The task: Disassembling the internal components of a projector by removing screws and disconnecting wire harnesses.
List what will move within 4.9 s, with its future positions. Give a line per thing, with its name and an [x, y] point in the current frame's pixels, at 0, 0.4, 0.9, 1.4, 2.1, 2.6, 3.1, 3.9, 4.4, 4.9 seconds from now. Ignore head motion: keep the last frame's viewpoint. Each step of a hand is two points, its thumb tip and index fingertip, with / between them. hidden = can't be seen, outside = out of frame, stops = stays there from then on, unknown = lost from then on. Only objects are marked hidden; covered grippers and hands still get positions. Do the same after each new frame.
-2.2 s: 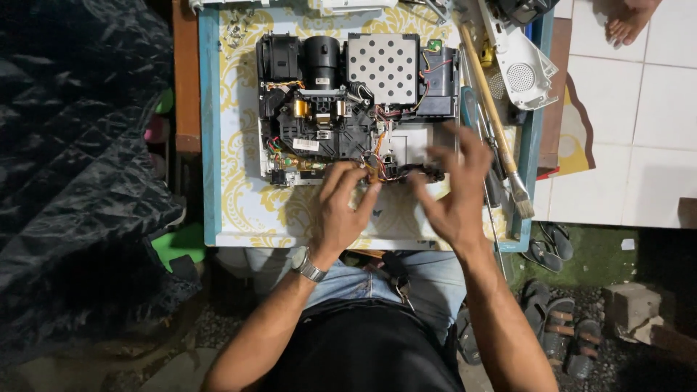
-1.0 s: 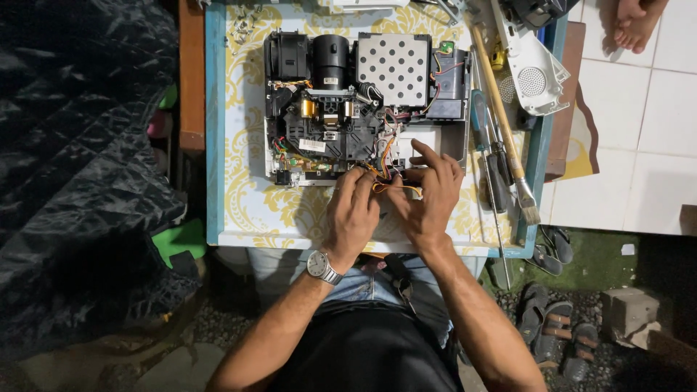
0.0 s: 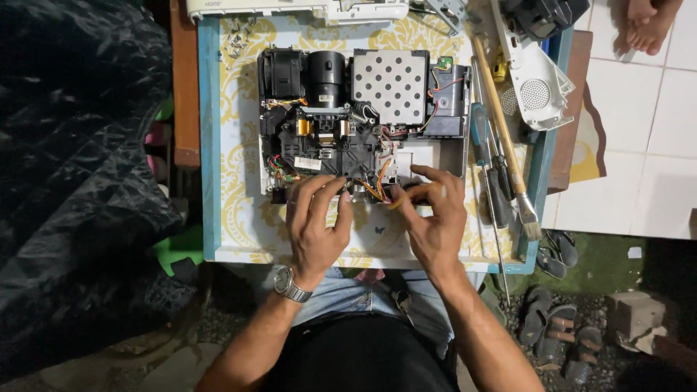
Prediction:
orange wire harness: [390, 197] [394, 201] [395, 204] [394, 220] [394, 221] [394, 218] [394, 219] [393, 221] [388, 208] [395, 201]
left hand: [342, 192]/[344, 180] [284, 142]/[277, 130] [260, 93]/[259, 104] [251, 110]/[257, 99] [251, 106]/[260, 106] [249, 108]/[260, 103] [242, 117]/[255, 96] [236, 125]/[252, 102] [253, 125]/[257, 100] [245, 120]/[259, 99]
right hand: [395, 189]/[407, 199] [396, 192]/[407, 199] [393, 196]/[403, 205] [394, 203]/[401, 208] [393, 203]/[401, 208] [394, 203]/[401, 208] [394, 203]/[403, 210] [393, 205]/[402, 210] [397, 217]/[421, 199] [442, 228]/[445, 194]

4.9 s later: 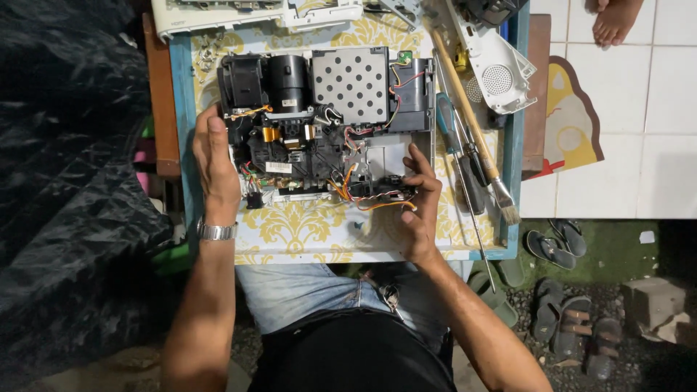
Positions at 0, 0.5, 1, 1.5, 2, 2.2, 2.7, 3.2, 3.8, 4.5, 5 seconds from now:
long black-handled screwdriver: [465, 166] [465, 166] [465, 166] [465, 166] [457, 161] [459, 161] [457, 160] [457, 161] [454, 167] [368, 173] [238, 183]
orange wire harness: [370, 205] [370, 205] [370, 205] [370, 205] [370, 205] [370, 205] [343, 182] [341, 212] [317, 211] stops
left hand: [207, 126]/[224, 107] [213, 113]/[223, 95] [203, 139]/[217, 121] [267, 220]/[254, 199] [260, 210]/[247, 190] [268, 210]/[259, 192] [323, 179]/[326, 178] [311, 225]/[327, 216] [321, 241]/[316, 213] [244, 211]/[246, 188] [259, 197]/[279, 170]
right hand: [405, 215]/[408, 183] [412, 215]/[415, 182] [463, 214]/[439, 184] [460, 200]/[468, 195] [467, 193]/[476, 184] [466, 194]/[473, 185] [466, 193]/[470, 186] [467, 192]/[467, 188] [455, 200]/[474, 197] unknown

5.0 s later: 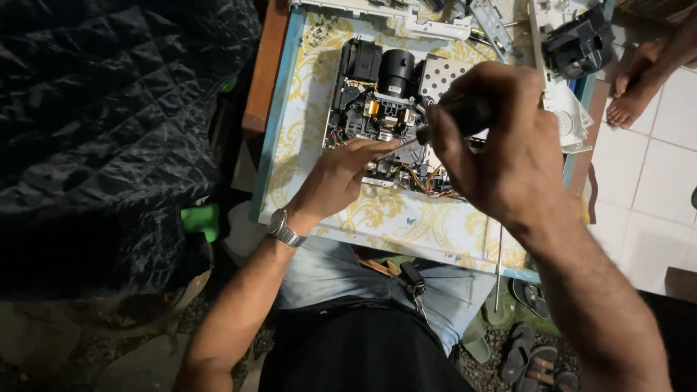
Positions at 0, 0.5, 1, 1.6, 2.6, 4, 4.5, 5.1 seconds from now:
long black-handled screwdriver: [427, 133] [425, 134] [427, 129] [429, 123] [404, 122] [423, 131] [412, 135] [458, 136]
left hand: [353, 168]/[396, 145] [374, 161]/[389, 147] [379, 163]/[393, 150] [397, 155]/[393, 144] [392, 143]/[382, 150] [388, 154]/[384, 153] [390, 158]/[382, 151] [372, 168]/[376, 153]
right hand: [435, 112]/[468, 91] [406, 138]/[443, 110] [442, 156]/[414, 154] [424, 142]/[449, 92] [378, 145]/[391, 118] [388, 152]/[393, 141] [386, 155]/[387, 144] [431, 155]/[430, 114]

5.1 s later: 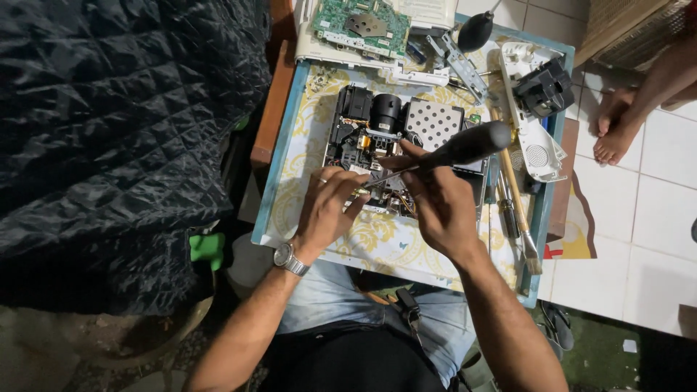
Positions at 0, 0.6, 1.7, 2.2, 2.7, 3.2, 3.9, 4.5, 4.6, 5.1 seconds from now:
long black-handled screwdriver: [430, 161] [506, 162] [495, 143] [505, 144] [470, 163] [412, 174] [388, 152] [396, 140] [395, 139] [381, 132]
left hand: [363, 194]/[366, 180] [318, 121]/[316, 113] [341, 142]/[329, 133] [341, 120]/[329, 123] [335, 129]/[326, 117] stops
right hand: [408, 177]/[404, 143] [455, 164]/[450, 154] [450, 147]/[480, 121] [458, 143]/[488, 124] [426, 160]/[445, 148] [379, 162]/[364, 151] [365, 148]/[355, 135] [365, 144]/[354, 138] [365, 143]/[354, 135] [361, 138]/[350, 130]

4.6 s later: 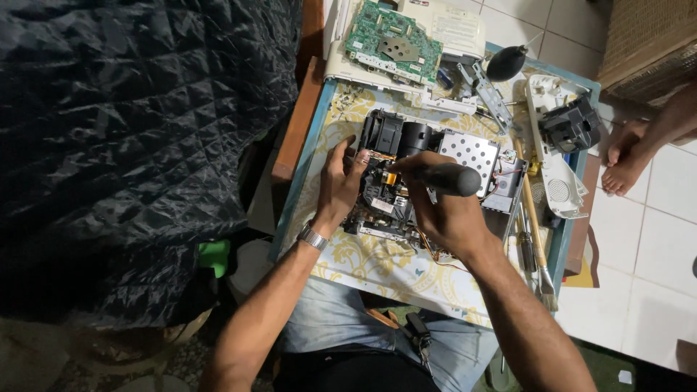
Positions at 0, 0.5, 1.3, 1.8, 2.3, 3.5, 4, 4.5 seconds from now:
long black-handled screwdriver: [433, 175] [419, 167] [414, 123] [419, 120] [412, 120] [403, 120] [406, 124] [421, 127]
left hand: [366, 151]/[353, 138] [366, 150]/[352, 138] [365, 146]/[357, 137] [446, 123]/[466, 91] [466, 135]/[426, 85] [444, 140]/[409, 118] [431, 142]/[402, 121] [433, 148]/[410, 121]
right hand: [401, 176]/[392, 168] [397, 171]/[388, 163] [400, 150]/[394, 138] [402, 158]/[402, 151] [400, 147]/[394, 149] [390, 146]/[390, 150] [395, 147]/[393, 146] [397, 150]/[397, 146]

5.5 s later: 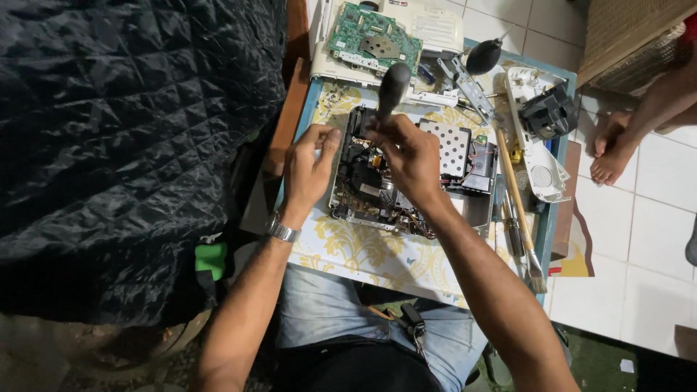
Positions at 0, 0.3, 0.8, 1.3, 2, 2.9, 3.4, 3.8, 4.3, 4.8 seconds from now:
long black-handled screwdriver: [386, 107] [399, 108] [425, 105] [463, 97] [606, 157] [511, 224] [522, 241] [522, 244] [617, 268] [543, 224]
left hand: [335, 129]/[335, 136] [333, 134]/[338, 140] [357, 161]/[359, 147] [359, 150]/[363, 148] [331, 110]/[339, 100] [368, 113]/[349, 128] [349, 139]/[348, 122] [348, 150]/[348, 128] [375, 139]/[337, 126] [376, 141]/[337, 126]
right hand: [368, 136]/[371, 131] [382, 136]/[374, 113] [397, 135]/[389, 103] [421, 126]/[419, 94] [560, 148]/[565, 147] [502, 209]/[506, 209] [518, 233]/[516, 228] [520, 239]/[517, 229] [597, 244]/[630, 246] [550, 228]/[556, 216]

